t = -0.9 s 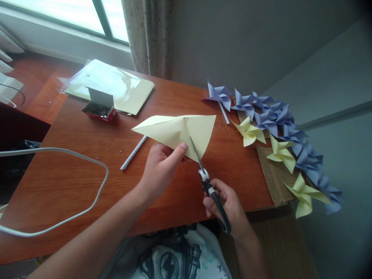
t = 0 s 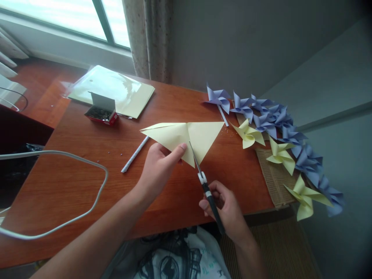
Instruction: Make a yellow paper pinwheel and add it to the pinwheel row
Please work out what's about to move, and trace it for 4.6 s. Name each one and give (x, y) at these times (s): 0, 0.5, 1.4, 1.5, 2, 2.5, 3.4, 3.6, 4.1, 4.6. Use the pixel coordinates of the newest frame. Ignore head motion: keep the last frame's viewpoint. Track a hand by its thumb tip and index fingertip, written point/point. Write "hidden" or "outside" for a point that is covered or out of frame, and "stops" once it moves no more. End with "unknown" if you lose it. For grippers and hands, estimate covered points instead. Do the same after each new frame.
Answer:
yellow creased paper square: (185, 136) (189, 140) (189, 143) (189, 143) (189, 144) (189, 144) (189, 143) (189, 142) (189, 143) (190, 146)
left hand: (188, 144)/(188, 146) (196, 151)/(193, 145) (198, 153)/(197, 150) (198, 153)/(197, 149) (198, 153)/(197, 151) (197, 153)/(196, 148) (197, 152)/(199, 144) (197, 152)/(199, 143) (197, 152)/(199, 147) (198, 154)/(198, 148)
right hand: (196, 203)/(207, 200) (205, 200)/(204, 196) (203, 197)/(205, 194) (202, 197)/(205, 194) (200, 198)/(204, 195) (198, 200)/(205, 195) (197, 199)/(205, 196) (197, 198)/(205, 196) (197, 198)/(205, 196) (206, 201)/(204, 197)

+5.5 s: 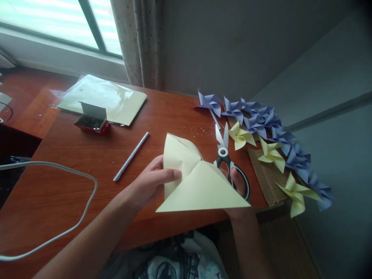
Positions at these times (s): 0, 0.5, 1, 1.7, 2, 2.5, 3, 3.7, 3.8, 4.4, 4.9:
yellow creased paper square: (196, 177) (208, 149) (198, 149) (164, 128) (163, 128) (169, 133) (168, 132) stops
black and white scissors: (223, 153) (250, 150) (250, 153) (219, 170) (204, 186) (200, 183) stops
left hand: (184, 173)/(193, 163) (170, 140)/(184, 151) (203, 173)/(200, 175) (182, 149)/(182, 152) (181, 148)/(181, 155) (189, 156)/(187, 163) stops
right hand: (230, 166)/(211, 174) (228, 161)/(225, 152) (220, 159)/(223, 156) (224, 190)/(212, 189) (211, 212)/(205, 205) (205, 209)/(198, 200) (204, 206)/(198, 199) (205, 207)/(199, 202) (204, 206)/(199, 202) (202, 205)/(198, 201) (201, 205)/(198, 202)

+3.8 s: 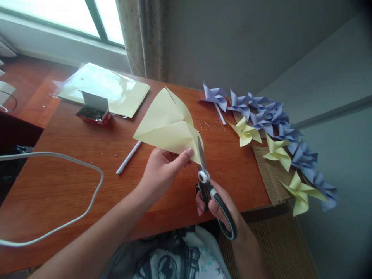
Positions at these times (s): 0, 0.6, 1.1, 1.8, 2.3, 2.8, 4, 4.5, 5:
yellow creased paper square: (172, 126) (171, 123) (171, 123) (171, 124) (171, 123) (170, 123) (173, 125) (177, 129) (183, 133)
left hand: (197, 150)/(193, 158) (197, 150)/(193, 158) (196, 149)/(192, 158) (195, 149)/(192, 157) (194, 149)/(191, 158) (194, 149)/(191, 158) (190, 149)/(188, 152) (188, 145)/(186, 142) (195, 151)/(193, 147)
right hand: (209, 203)/(202, 197) (207, 201)/(202, 197) (205, 201)/(202, 197) (204, 201)/(201, 197) (203, 201)/(201, 199) (202, 199)/(200, 198) (198, 203)/(201, 200) (205, 205)/(198, 198) (206, 201)/(201, 197)

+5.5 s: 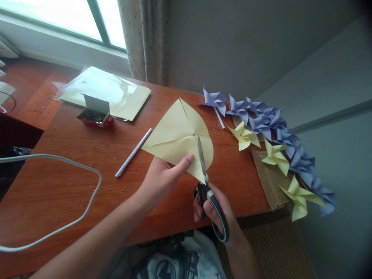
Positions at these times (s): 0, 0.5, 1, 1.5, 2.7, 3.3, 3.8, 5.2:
yellow creased paper square: (184, 137) (183, 136) (182, 136) (182, 135) (179, 133) (157, 124) (187, 145) (196, 150)
black and white scissors: (206, 184) (206, 183) (206, 183) (205, 183) (203, 184) (212, 190) (236, 160) (233, 170)
left hand: (197, 155)/(194, 141) (196, 153)/(197, 146) (197, 154)/(197, 145) (197, 153)/(197, 148) (194, 154)/(193, 146) (176, 140)/(172, 127) (190, 155)/(194, 140) (203, 165)/(202, 161)
right hand: (204, 204)/(198, 200) (202, 204)/(199, 201) (200, 203)/(199, 201) (201, 201)/(199, 201) (196, 207)/(197, 202) (211, 223)/(213, 207) (222, 177)/(223, 173) (206, 174)/(216, 176)

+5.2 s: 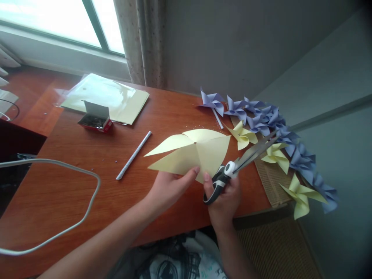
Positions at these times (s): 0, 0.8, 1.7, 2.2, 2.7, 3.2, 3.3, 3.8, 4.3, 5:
yellow creased paper square: (194, 151) (172, 137) (180, 138) stops
black and white scissors: (231, 170) (211, 180) (200, 185) (200, 182) stops
left hand: (201, 166)/(201, 161) (188, 151)/(186, 155) (189, 153)/(187, 163) (191, 155)/(190, 164) (190, 155)/(190, 162) (189, 155)/(190, 163) stops
right hand: (205, 174)/(215, 176) (209, 200)/(208, 194) (202, 210)/(200, 202) (201, 206)/(199, 199) (202, 206)/(197, 198) (200, 206)/(197, 200) (200, 206)/(198, 201) (199, 206)/(197, 203) stops

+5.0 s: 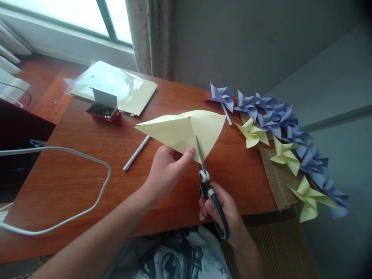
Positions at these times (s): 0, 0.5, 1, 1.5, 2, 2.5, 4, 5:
yellow creased paper square: (188, 131) (188, 132) (187, 133) (184, 137) (190, 140) (194, 144) stops
left hand: (198, 148)/(196, 157) (198, 148)/(196, 157) (198, 148)/(197, 157) (191, 142)/(190, 147) (196, 146)/(197, 145) (199, 149)/(199, 146) (200, 151)/(199, 149) (199, 151)/(198, 151)

